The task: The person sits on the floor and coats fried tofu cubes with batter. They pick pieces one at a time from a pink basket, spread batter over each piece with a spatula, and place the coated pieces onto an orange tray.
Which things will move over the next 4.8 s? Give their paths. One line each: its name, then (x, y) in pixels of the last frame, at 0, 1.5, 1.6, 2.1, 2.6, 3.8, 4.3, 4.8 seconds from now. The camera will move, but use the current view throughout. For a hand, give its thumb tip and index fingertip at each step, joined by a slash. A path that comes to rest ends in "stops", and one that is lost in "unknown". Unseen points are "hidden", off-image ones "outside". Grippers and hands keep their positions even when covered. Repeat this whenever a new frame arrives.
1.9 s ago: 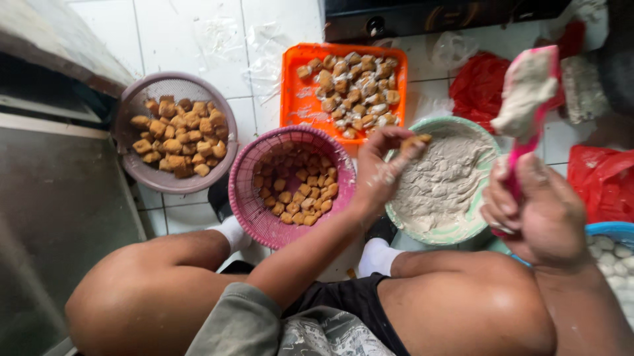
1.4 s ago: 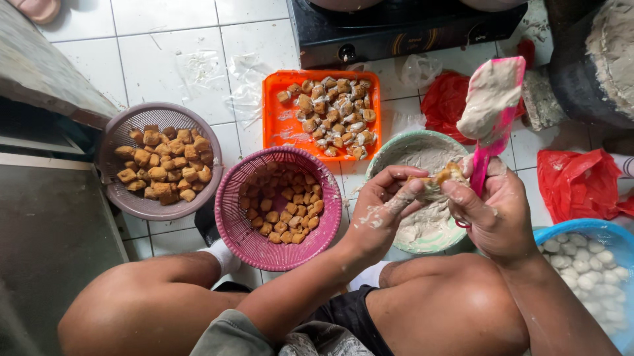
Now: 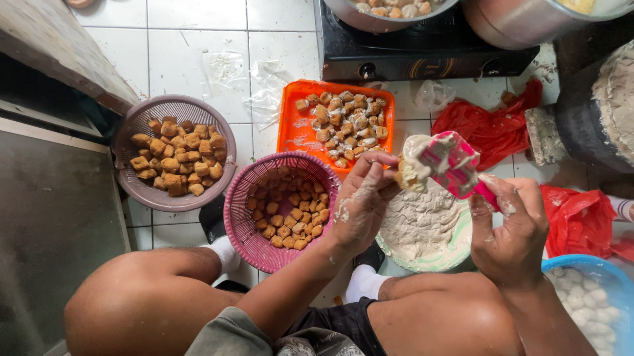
pink spatula: (468, 178) (477, 152) (493, 151) (423, 206) (388, 251) (455, 241) (454, 232) (453, 227)
fried tofu cube: (407, 175) hidden (305, 111) hidden hidden hidden hidden hidden
left hand: (383, 171)/(392, 161) (304, 120)/(275, 112) (293, 97)/(273, 90) (362, 134)/(366, 123) (341, 162)/(342, 153) (283, 232)/(273, 216) (265, 190)/(256, 185) (325, 196)/(319, 191)
right hand: (474, 193)/(484, 177) (475, 182)/(469, 174) (486, 169)/(472, 170) (431, 225)/(425, 217) (395, 267)/(395, 262) (459, 236)/(453, 242) (455, 234)/(451, 237) (444, 224)/(443, 238)

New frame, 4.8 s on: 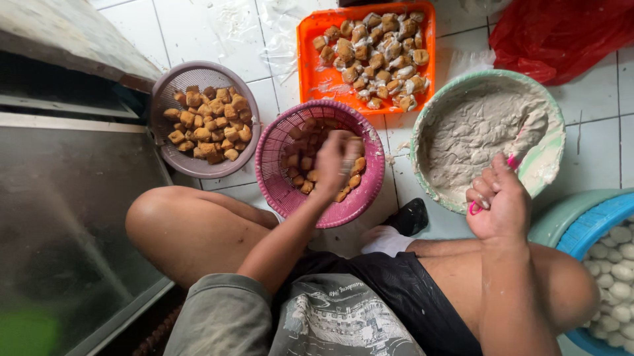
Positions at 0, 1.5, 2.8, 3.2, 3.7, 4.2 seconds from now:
pink spatula: (515, 158) (491, 176) (528, 167) (430, 179) (410, 181) (416, 206)
fried tofu cube: hidden (449, 142) (337, 71) (337, 71) (337, 71) hidden
green batter bowl: (487, 141) (487, 141) (487, 141) (487, 141) (468, 148) (451, 156)
left hand: (356, 142)/(350, 138) (468, 138)/(458, 137) (354, 93)/(308, 68) (339, 151)/(321, 133) (335, 161)/(327, 147) (324, 196)/(315, 176)
right hand: (502, 157)/(501, 172) (490, 191)/(463, 187) (516, 186)/(501, 184) (441, 194)/(438, 189) (417, 191)/(413, 185) (424, 220)/(426, 218)

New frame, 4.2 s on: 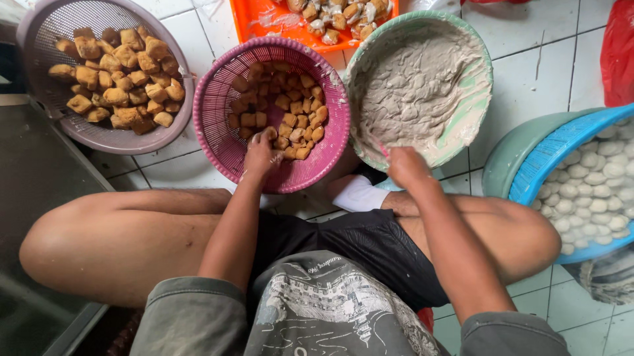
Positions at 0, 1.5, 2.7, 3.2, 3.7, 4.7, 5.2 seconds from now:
pink spatula: (382, 149) (468, 103) (445, 108) (412, 112) (424, 117) (481, 111) (483, 107)
fried tofu cube: hidden hidden (413, 135) (403, 93) (392, 108) (270, 10) (270, 10)
left hand: (284, 151)/(271, 129) (253, 136)/(247, 117) (400, 125)/(404, 129) (384, 107)/(387, 90) (389, 125)/(378, 88) (261, 107)/(258, 93) (277, 124)/(261, 109)
right hand: (392, 164)/(393, 161) (454, 120)/(455, 112) (419, 133)/(420, 127) (424, 135)/(413, 127) (430, 135)/(440, 122) (487, 124)/(460, 127) (484, 121)/(458, 124)

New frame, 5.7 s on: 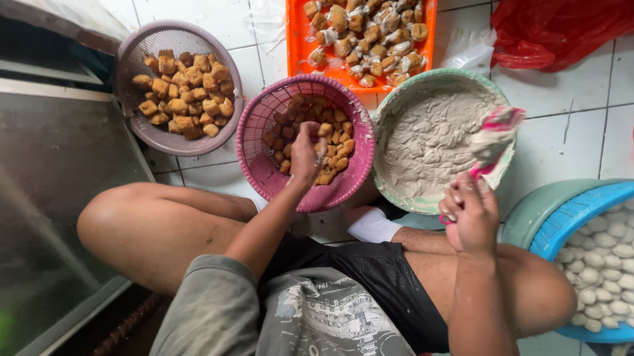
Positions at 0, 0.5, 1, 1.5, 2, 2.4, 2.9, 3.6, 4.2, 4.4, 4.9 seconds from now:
pink spatula: (484, 160) (454, 167) (450, 168) (459, 164) (427, 164) (432, 163) (444, 157) (408, 179) (397, 186) (423, 180) (437, 179)
fried tofu cube: (323, 131) (410, 184) (410, 176) (414, 190) (407, 156) (404, 157) (353, 128) hidden hidden hidden hidden
left hand: (322, 137)/(318, 124) (403, 189)/(413, 178) (402, 183)/(410, 167) (402, 186)/(412, 177) (409, 166)/(407, 149) (407, 175)/(402, 137) (364, 135)/(363, 124) (305, 151)/(305, 144) (310, 158)/(309, 150) (307, 165)/(305, 159) (314, 172)/(311, 166)
right hand: (467, 178)/(458, 184) (414, 196)/(427, 186) (412, 190)/(421, 179) (432, 192)/(435, 179) (430, 183)/(412, 177) (436, 178)/(443, 164) (452, 175)/(458, 164) (418, 193)/(417, 192) (400, 200)/(391, 195) (430, 189)/(417, 187) (435, 193)/(427, 189)

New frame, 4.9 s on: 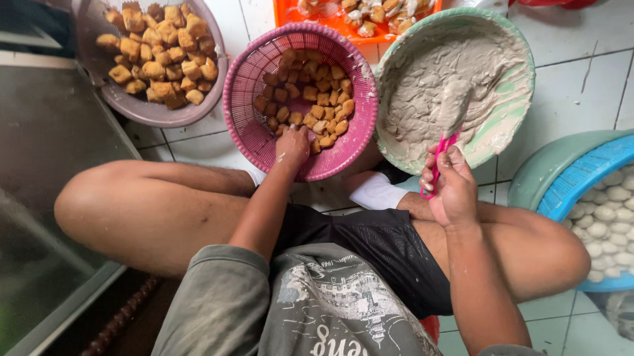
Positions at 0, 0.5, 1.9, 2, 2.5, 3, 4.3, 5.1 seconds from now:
pink spatula: (446, 138) (441, 132) (451, 134) (451, 134) (427, 136) (452, 131) (428, 135) (453, 119)
fried tofu cube: hidden hidden (402, 155) (397, 140) (401, 121) (388, 102) hidden hidden
left hand: (310, 136)/(307, 130) (306, 138)/(303, 138) (397, 159)/(405, 152) (391, 139)/(393, 137) (390, 138)/(406, 102) (388, 120)/(389, 88) (300, 106)/(290, 83) (317, 122)/(309, 98)
right hand: (442, 153)/(434, 150) (438, 147)/(432, 145) (425, 155)/(424, 150) (430, 155)/(422, 150) (434, 150)/(434, 140) (456, 147)/(464, 137) (438, 153)/(436, 140) (448, 137)/(444, 128)

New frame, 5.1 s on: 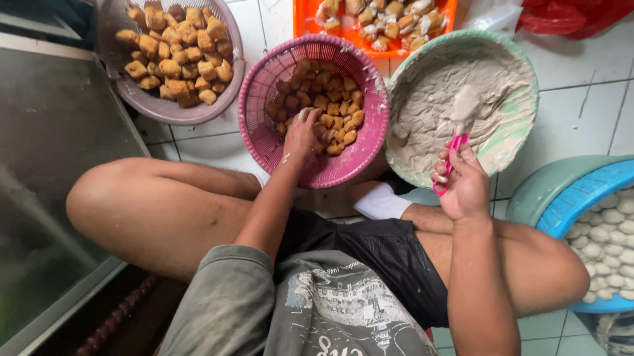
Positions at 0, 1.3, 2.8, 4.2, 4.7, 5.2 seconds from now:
pink spatula: (460, 136) (468, 125) (464, 127) (423, 148) (408, 137) (475, 140)
fried tofu cube: hidden (421, 140) (405, 95) hidden hidden hidden
left hand: (325, 131)/(319, 107) (421, 138)/(426, 132) (400, 114)/(406, 69) (304, 107)/(292, 87) (314, 125)/(306, 106) (327, 129)/(321, 118)
right hand: (454, 153)/(451, 145) (434, 149)/(440, 143) (464, 143)/(471, 133) (430, 164)/(432, 156) (410, 152)/(408, 144) (472, 165)/(471, 153)

